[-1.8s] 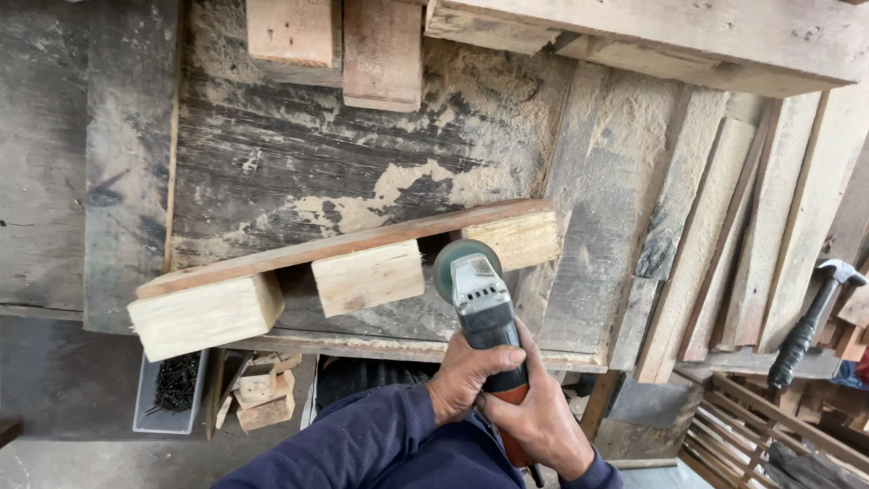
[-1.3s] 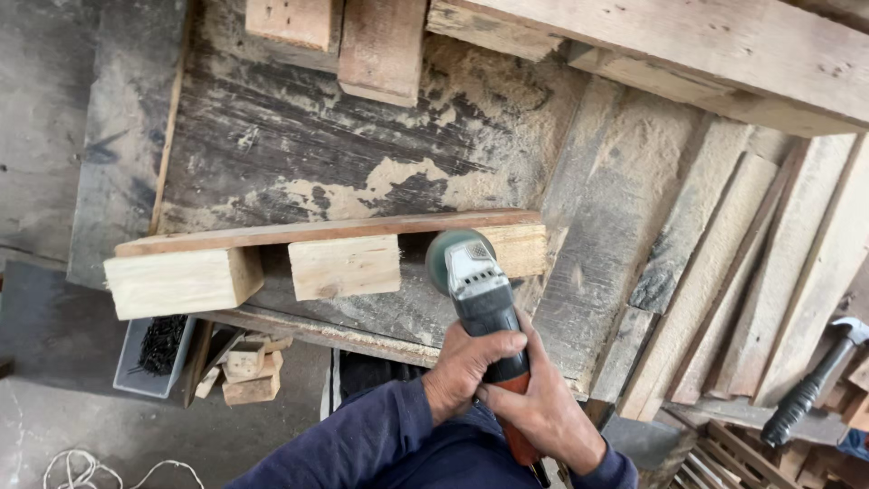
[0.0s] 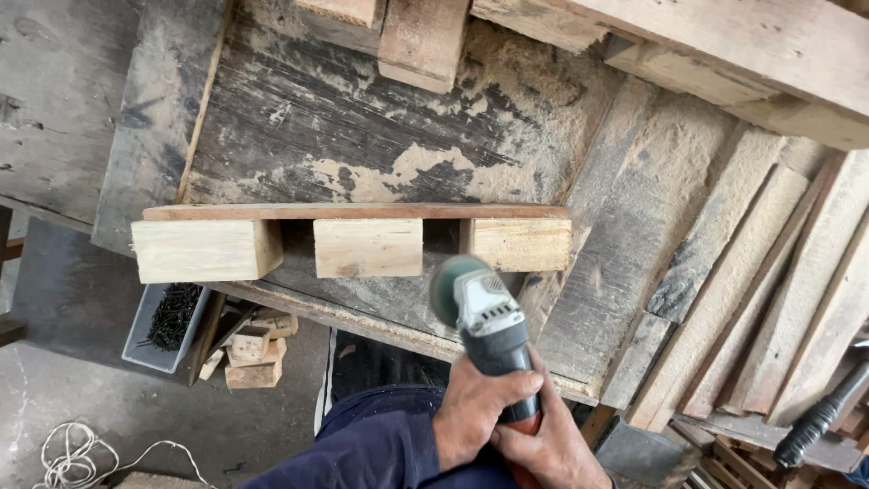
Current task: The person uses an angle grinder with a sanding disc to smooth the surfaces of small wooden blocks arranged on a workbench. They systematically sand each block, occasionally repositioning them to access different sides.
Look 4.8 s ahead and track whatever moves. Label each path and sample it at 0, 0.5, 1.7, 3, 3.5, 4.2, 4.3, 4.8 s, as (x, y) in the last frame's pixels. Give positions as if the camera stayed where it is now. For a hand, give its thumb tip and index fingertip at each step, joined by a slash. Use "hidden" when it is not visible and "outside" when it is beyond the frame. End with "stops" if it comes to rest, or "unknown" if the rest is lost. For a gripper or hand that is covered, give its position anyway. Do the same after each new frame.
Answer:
angle grinder with sanding disc: (500, 356) (514, 312) (525, 339) (501, 349) (500, 356) (525, 354) (531, 354) (564, 351)
left hand: (531, 379)/(530, 367) (540, 335)/(539, 324) (562, 359)/(553, 340) (525, 376)/(524, 360) (525, 383)/(523, 363) (552, 383)/(550, 368) (559, 383)/(556, 366) (595, 382)/(590, 365)
right hand: (491, 427)/(521, 343) (507, 380)/(547, 300) (519, 407)/(551, 315) (477, 413)/(532, 338) (487, 418)/(525, 339) (511, 412)/(546, 338) (518, 410)/(552, 338) (548, 406)/(582, 340)

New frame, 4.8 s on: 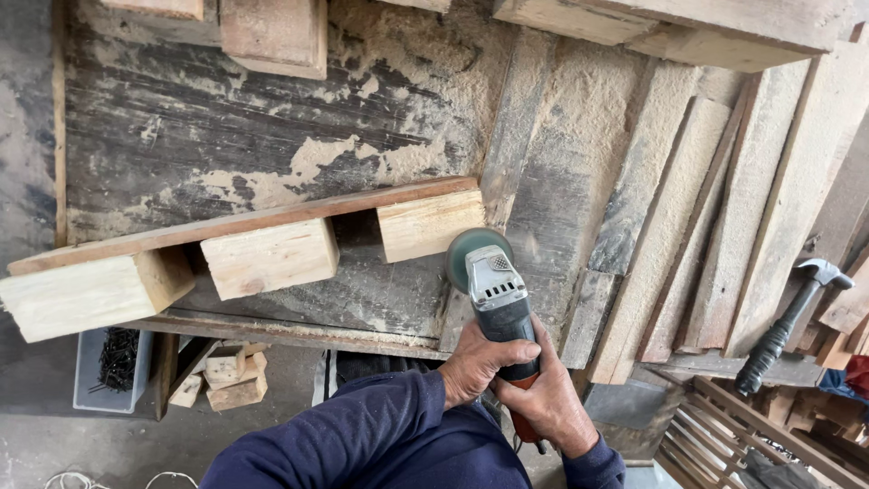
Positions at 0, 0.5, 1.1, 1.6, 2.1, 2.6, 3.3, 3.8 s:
angle grinder with sanding disc: (505, 323) (518, 325) (480, 310) (515, 306) (465, 319) (493, 323) (440, 297) (490, 302)
left hand: (533, 350)/(530, 333) (544, 353)/(544, 333) (507, 336)/(503, 307) (539, 333)/(541, 315) (491, 350)/(495, 318) (517, 351)/(519, 325) (468, 320)/(470, 287) (516, 326)/(515, 298)
right hand: (496, 381)/(526, 308) (503, 386)/(545, 306) (475, 373)/(513, 290) (501, 366)/(547, 296) (462, 388)/(502, 301) (486, 379)/(524, 301) (444, 365)/(479, 273) (483, 363)/(523, 281)

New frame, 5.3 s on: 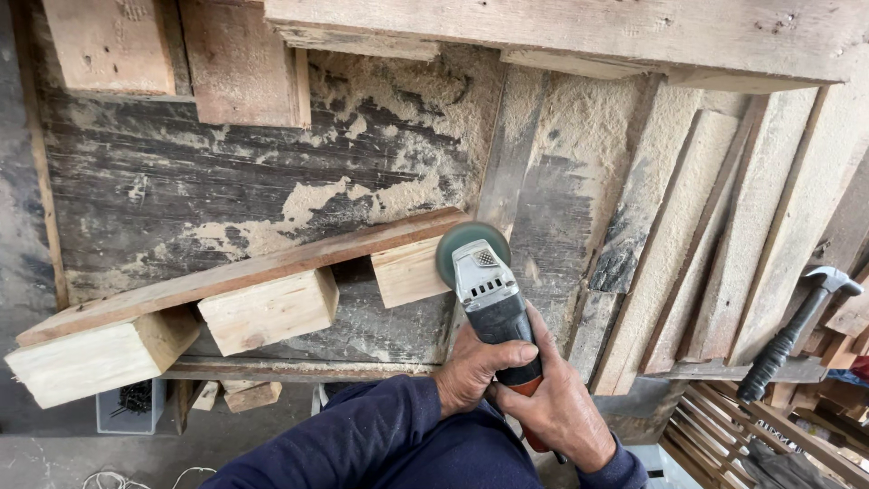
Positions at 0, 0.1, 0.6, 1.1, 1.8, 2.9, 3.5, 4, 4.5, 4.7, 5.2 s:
angle grinder with sanding disc: (501, 322) (506, 320) (542, 314) (516, 341) (485, 331) (470, 327) (438, 362) (476, 334) (500, 329) (494, 350) (469, 328)
left hand: (529, 351)/(527, 320) (535, 348)/(534, 319) (570, 346)/(569, 325) (543, 367)/(542, 348) (514, 362)/(510, 340) (497, 353)/(498, 334) (465, 378)/(467, 360) (499, 364)/(501, 349) (527, 354)/(525, 335) (526, 373)/(523, 351) (495, 359)/(494, 338)
right hand: (496, 388)/(533, 298) (503, 384)/(537, 296) (526, 380)/(571, 304) (498, 402)/(548, 321) (477, 404)/(514, 317) (466, 401)/(500, 307) (428, 428)/(464, 328) (464, 405)/(506, 325) (490, 399)/(531, 317) (482, 417)/(521, 324) (467, 406)/(499, 310)

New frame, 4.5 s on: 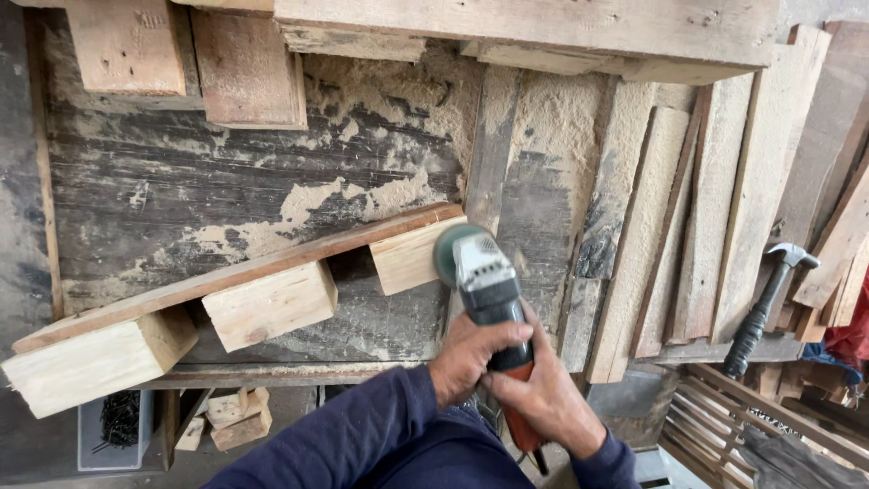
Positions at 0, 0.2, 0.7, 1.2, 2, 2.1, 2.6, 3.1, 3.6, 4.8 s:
angle grinder with sanding disc: (494, 314) (491, 334) (465, 314) (494, 320) (492, 315) (506, 310) (460, 307) (547, 323) (503, 347) (511, 329)
left hand: (522, 331)/(518, 317) (522, 350)/(518, 333) (493, 337)/(490, 321) (520, 339)/(514, 321) (521, 335)/(518, 317) (537, 330)/(534, 311) (492, 325)/(491, 310) (567, 356)/(563, 334) (488, 421)/(483, 346) (314, 288)/(327, 231)
right hand: (491, 380)/(522, 302) (485, 398)/(514, 310) (470, 387)/(492, 297) (484, 386)/(520, 303) (497, 378)/(515, 286) (510, 369)/(534, 282) (476, 374)/(492, 276) (514, 374)/(539, 341) (485, 366)/(494, 338) (498, 350)/(483, 328)

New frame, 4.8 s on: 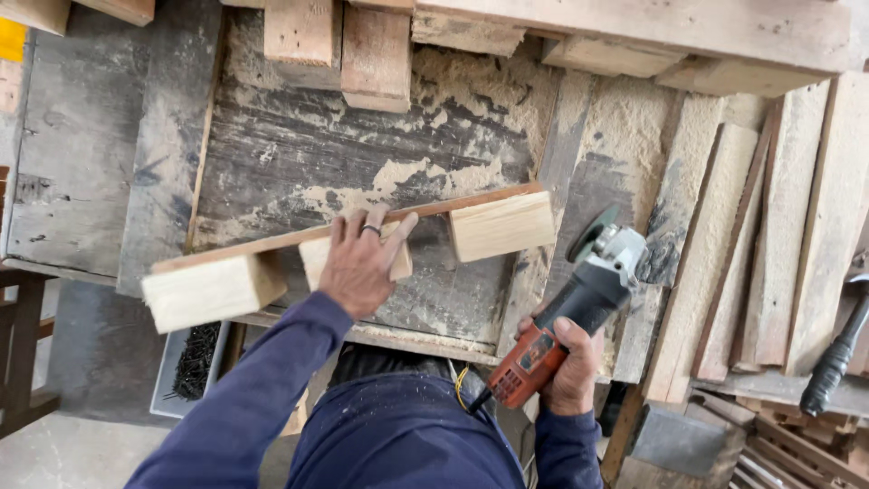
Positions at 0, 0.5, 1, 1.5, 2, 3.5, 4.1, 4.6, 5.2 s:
angle grinder with sanding disc: (576, 307) (590, 303) (557, 295) (523, 325) (561, 354) (454, 264) (388, 267) (339, 347) (252, 339)
wooden plank with three attached blocks: (356, 247) (307, 219) (333, 214) (378, 172) (371, 229) (365, 224) stops
left hand: (392, 257)/(414, 203) (326, 164)/(218, 158) (357, 279)/(373, 186) (406, 210)/(392, 129) (378, 265)/(383, 195) (416, 387)/(420, 353) (353, 383)/(348, 353) (355, 365)/(368, 338) (272, 346)/(285, 331)
right hand: (563, 323)/(547, 307) (579, 321)/(562, 306) (539, 315)/(526, 299) (502, 339)/(500, 322) (535, 370)/(550, 351) (438, 277)/(447, 262) (366, 282)/(388, 261) (320, 384)/(356, 328) (262, 394)/(277, 312)

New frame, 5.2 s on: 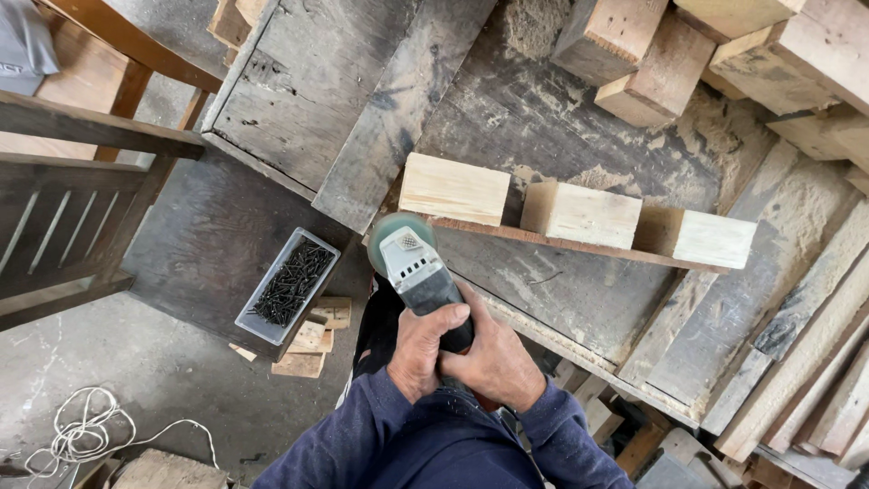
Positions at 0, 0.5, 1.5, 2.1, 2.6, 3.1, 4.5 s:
angle grinder with sanding disc: (433, 297) (448, 295) (526, 313) (558, 320) (594, 326) (628, 330) (515, 317)
left hand: (460, 311)/(461, 299) (477, 307)/(476, 293) (562, 331)/(553, 318) (594, 338)/(582, 323) (634, 345)/(618, 330) (669, 353)/(654, 339) (546, 334)/(543, 324)
right hand: (442, 356)/(460, 277) (461, 353)/(479, 276) (532, 371)/(550, 301) (564, 378)/(581, 310) (604, 380)/(614, 318) (637, 384)/(646, 326) (519, 372)/(538, 306)

